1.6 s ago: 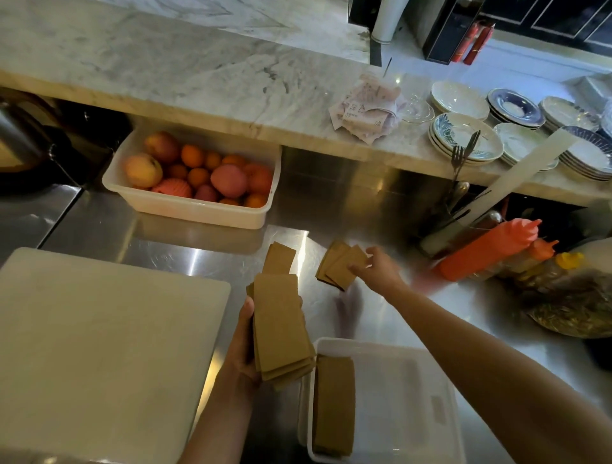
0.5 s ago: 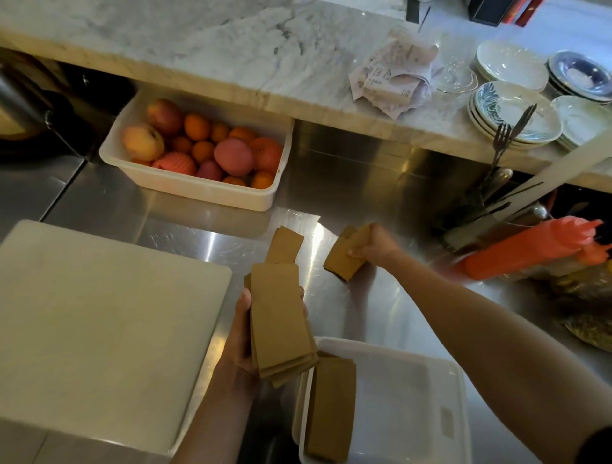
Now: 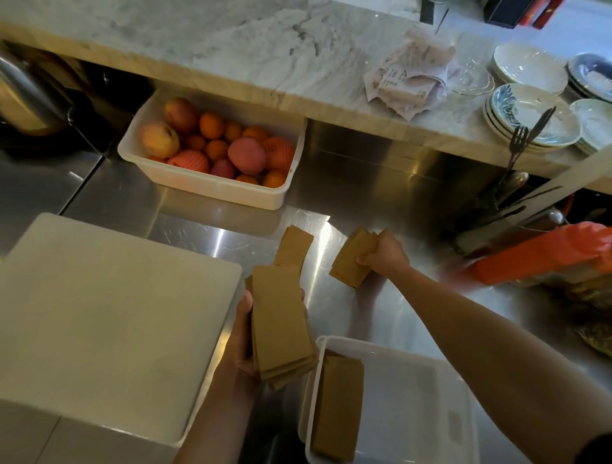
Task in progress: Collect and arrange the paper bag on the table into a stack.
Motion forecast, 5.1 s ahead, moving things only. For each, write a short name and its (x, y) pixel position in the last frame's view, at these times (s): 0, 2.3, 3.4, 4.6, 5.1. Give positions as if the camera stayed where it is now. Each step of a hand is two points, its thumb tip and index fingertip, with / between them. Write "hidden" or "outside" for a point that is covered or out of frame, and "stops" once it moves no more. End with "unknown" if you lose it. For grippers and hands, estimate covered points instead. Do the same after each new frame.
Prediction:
thick stack of brown paper bags: (282, 320) (288, 312) (273, 312) (351, 400) (376, 374)
small bunch of brown paper bags: (354, 257) (356, 252) (330, 270) (380, 374) (396, 346)
left hand: (257, 294)/(302, 290) (263, 286)/(299, 291) (255, 297)/(293, 295) (367, 365)/(370, 335) (416, 375)/(374, 316)
right hand: (355, 258)/(381, 234) (359, 251)/(376, 230) (337, 249)/(343, 233) (400, 357)/(394, 319) (418, 337)/(419, 300)

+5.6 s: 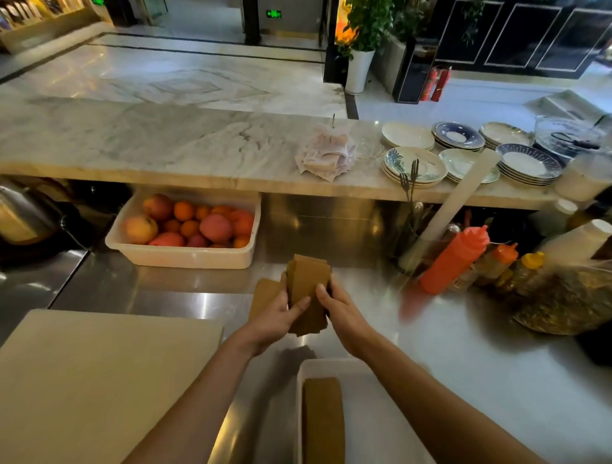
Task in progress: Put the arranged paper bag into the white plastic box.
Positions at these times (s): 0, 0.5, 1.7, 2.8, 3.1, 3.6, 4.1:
thick stack of brown paper bags: (308, 293) (311, 292) (276, 286) (267, 292) (271, 286) (382, 295) (521, 374)
left hand: (312, 295)/(296, 273) (313, 312)/(297, 273) (275, 280)/(270, 276) (268, 286)/(261, 293) (268, 280)/(262, 282) (391, 305)/(379, 268) (530, 395)/(502, 338)
right hand: (315, 284)/(317, 271) (302, 304)/(307, 275) (274, 277)/(276, 284) (267, 279)/(262, 287) (271, 273)/(275, 277) (394, 302)/(389, 279) (527, 396)/(510, 353)

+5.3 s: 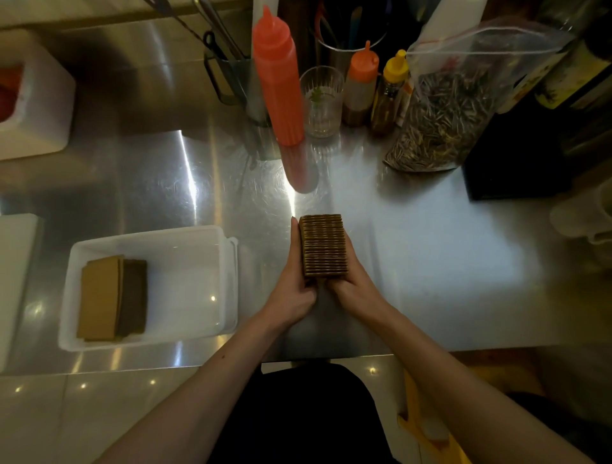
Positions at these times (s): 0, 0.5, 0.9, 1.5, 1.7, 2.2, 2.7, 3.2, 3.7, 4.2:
thick stack of brown paper bags: (322, 247) (322, 245) (324, 241) (224, 253) (179, 262) (197, 273) stops
left hand: (314, 280)/(296, 221) (327, 271)/(303, 219) (328, 271)/(305, 218) (204, 274)/(215, 234) (163, 281)/(181, 248) (188, 283)/(190, 271) (206, 278)/(202, 264) (207, 276)/(210, 266) (206, 267)/(212, 256) (199, 257)/(213, 253)
right hand: (318, 268)/(328, 228) (322, 270)/(326, 226) (331, 266)/(323, 221) (229, 264)/(228, 235) (176, 272)/(188, 243) (201, 270)/(212, 265) (197, 269)/(197, 269) (194, 271)/(203, 264) (191, 270)/(193, 271) (193, 269)/(196, 267)

